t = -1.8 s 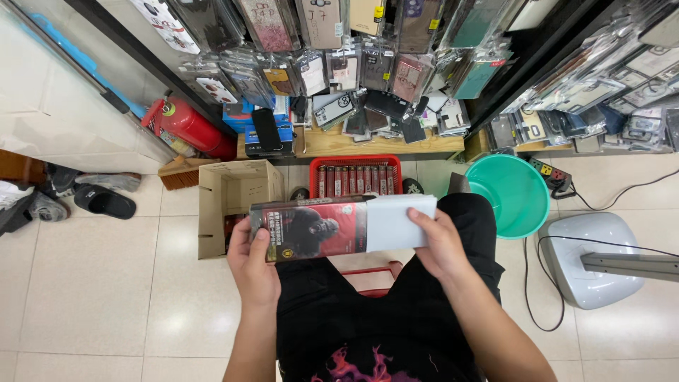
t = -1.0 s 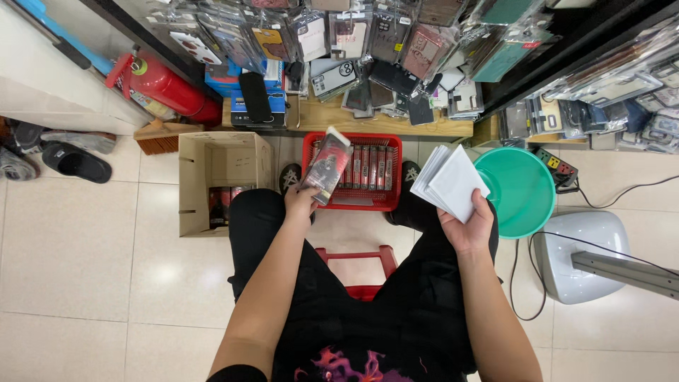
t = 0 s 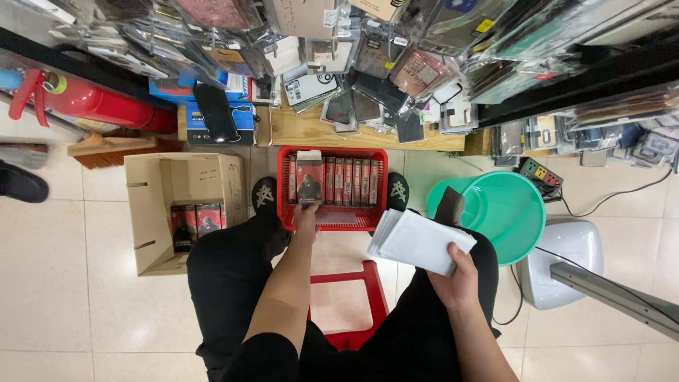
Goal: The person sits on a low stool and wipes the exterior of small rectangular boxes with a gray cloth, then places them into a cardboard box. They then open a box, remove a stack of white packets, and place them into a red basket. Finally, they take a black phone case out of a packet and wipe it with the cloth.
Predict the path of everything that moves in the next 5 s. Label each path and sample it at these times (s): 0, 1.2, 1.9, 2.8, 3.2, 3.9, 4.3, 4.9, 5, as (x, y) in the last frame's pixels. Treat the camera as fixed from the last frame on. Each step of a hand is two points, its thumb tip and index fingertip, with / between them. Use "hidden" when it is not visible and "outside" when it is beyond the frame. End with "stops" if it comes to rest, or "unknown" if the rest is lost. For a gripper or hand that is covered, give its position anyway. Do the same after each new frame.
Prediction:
stack of white packets: (422, 242) outside outside outside outside outside outside outside outside
left hand: (318, 201)/(304, 202) outside outside outside/(322, 380) outside/(322, 371) outside/(321, 369) outside/(317, 371) outside/(316, 363) outside/(310, 358)
right hand: (453, 243)/(446, 234) outside outside outside outside outside outside outside outside

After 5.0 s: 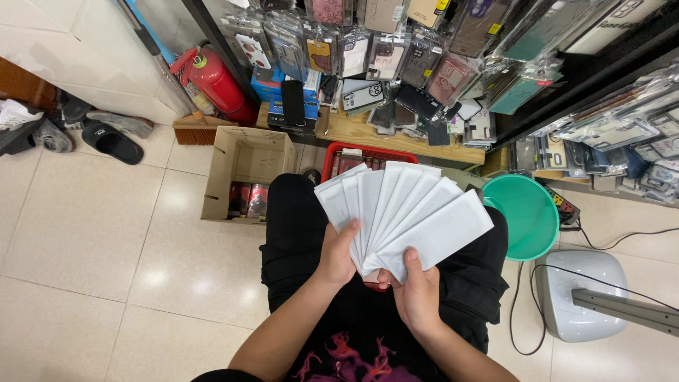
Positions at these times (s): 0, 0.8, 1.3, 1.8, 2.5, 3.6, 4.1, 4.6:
stack of white packets: (397, 216) (417, 214) (376, 227) (384, 237) (348, 216) (384, 174) (380, 184) (378, 177)
left hand: (356, 219)/(364, 195) (323, 209)/(353, 183) (367, 229)/(369, 205) (384, 258)/(383, 230) (372, 217)/(315, 177) (410, 198)/(404, 192) (417, 212)/(423, 183) (416, 218)/(407, 207)
right hand: (413, 249)/(388, 254) (419, 250)/(397, 266) (387, 261)/(416, 237) (373, 271)/(376, 260) (362, 246)/(369, 227) (385, 182)/(387, 185) (383, 192)/(382, 196) (369, 187)/(389, 185)

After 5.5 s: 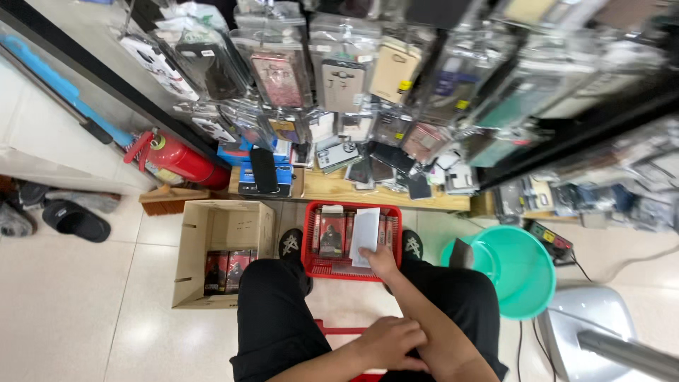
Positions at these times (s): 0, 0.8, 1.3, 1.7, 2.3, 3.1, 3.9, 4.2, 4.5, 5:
single white packet: (364, 236) (357, 367) outside outside outside outside outside outside outside outside
black screen protector with wing logo: hidden hidden hidden (345, 344) outside (446, 361) outside outside outside outside
left hand: (429, 371)/(416, 344) (326, 344)/(382, 348) outside/(382, 360) outside outside outside (342, 371)/(393, 375) (335, 369)/(381, 362) (336, 362)/(377, 352) (318, 353)/(379, 359)
right hand: (360, 249)/(363, 248) outside outside outside outside/(385, 346) (523, 317)/(470, 294) (409, 349)/(372, 327) outside/(383, 361) outside/(359, 377) outside

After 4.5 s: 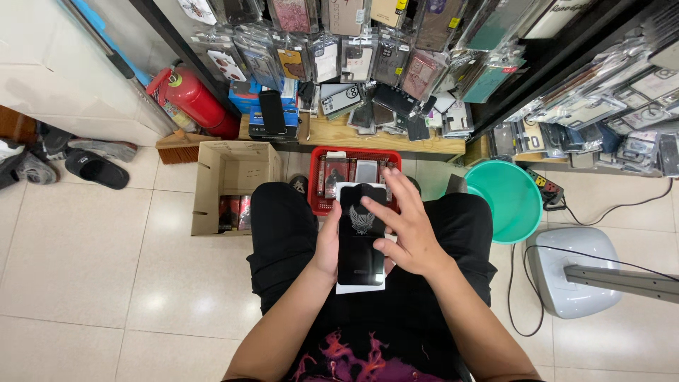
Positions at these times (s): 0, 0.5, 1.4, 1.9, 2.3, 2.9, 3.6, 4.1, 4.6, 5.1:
single white packet: (361, 250) (352, 229) (367, 255) (351, 237) (361, 250) (352, 239) (361, 246) (363, 257) (362, 252) (363, 249)
black screen protector with wing logo: (362, 236) (355, 224) (370, 250) (355, 230) (364, 244) (354, 231) (364, 241) (367, 255) (365, 249) (363, 243)
left hand: (342, 205)/(376, 199) (328, 190)/(377, 198) (350, 215)/(388, 216) (326, 198)/(377, 206) (339, 207)/(387, 203) (325, 195)/(372, 197) (335, 196)/(378, 199) (353, 217)/(393, 215) (345, 213)/(376, 199) (340, 220)/(378, 208)
right hand: (373, 248)/(361, 199) (365, 324)/(334, 280) (404, 237)/(389, 187) (355, 321)/(328, 283) (375, 271)/(352, 232) (361, 307)/(342, 261) (364, 283)/(342, 248) (372, 255)/(361, 201) (371, 246)/(365, 196) (380, 241)/(384, 189)

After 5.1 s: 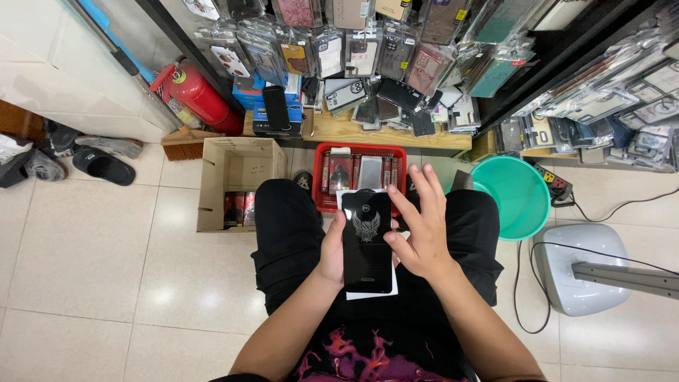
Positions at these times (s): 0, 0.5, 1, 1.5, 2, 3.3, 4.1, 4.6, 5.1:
single white packet: (367, 246) (363, 233) (349, 222) (329, 214) (336, 217) (356, 226) (366, 240) (356, 218) (327, 221)
black screen protector with wing logo: (367, 241) (361, 230) (346, 217) (329, 205) (336, 208) (367, 218) (381, 239) (370, 229) (401, 212)
left hand: (344, 218)/(382, 205) (335, 196)/(376, 190) (317, 185)/(370, 187) (292, 182)/(314, 159) (300, 185)/(316, 156) (344, 185)/(361, 161) (394, 234)/(379, 178) (391, 229)/(353, 168) (327, 205)/(321, 161)
right hand: (384, 239)/(388, 186) (386, 250)/(380, 197) (385, 274)/(368, 221) (385, 297)/(361, 252) (378, 288)/(360, 251) (383, 314)/(357, 277) (398, 252)/(375, 214) (373, 209)/(373, 168) (428, 173)/(388, 154)

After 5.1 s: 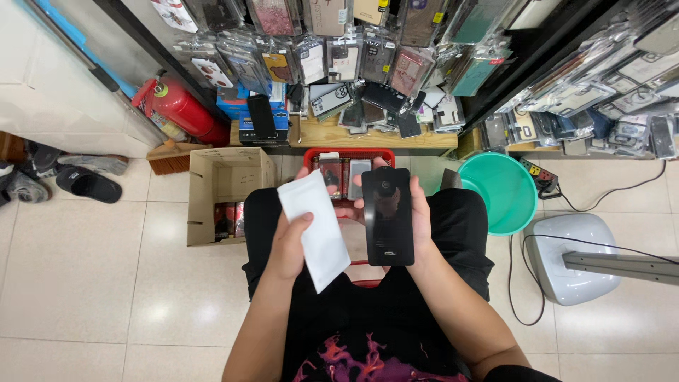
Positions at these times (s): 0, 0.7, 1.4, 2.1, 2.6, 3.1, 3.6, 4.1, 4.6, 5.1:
single white packet: (315, 230) (338, 234) (353, 248) (342, 254) (343, 258) (356, 272) (366, 267) (350, 249) (351, 261) (355, 267)
black screen protector with wing logo: (388, 216) (382, 219) (366, 216) (339, 216) (341, 217) (365, 232) (412, 212) (394, 228) (399, 217) (407, 191)
left hand: (314, 214)/(306, 170) (341, 209)/(347, 203) (351, 227)/(352, 199) (318, 219)/(359, 213) (324, 212)/(360, 205) (344, 221)/(381, 230) (363, 229)/(371, 251) (357, 232)/(347, 249) (361, 231)/(357, 235) (366, 243)/(363, 247)
right hand: (412, 177)/(373, 159) (412, 195)/(379, 170) (349, 208)/(383, 167) (384, 193)/(371, 197) (376, 198)/(367, 202) (405, 204)/(363, 176) (449, 177)/(402, 157) (402, 188)/(374, 169) (420, 178)/(381, 162) (446, 152)/(396, 136)

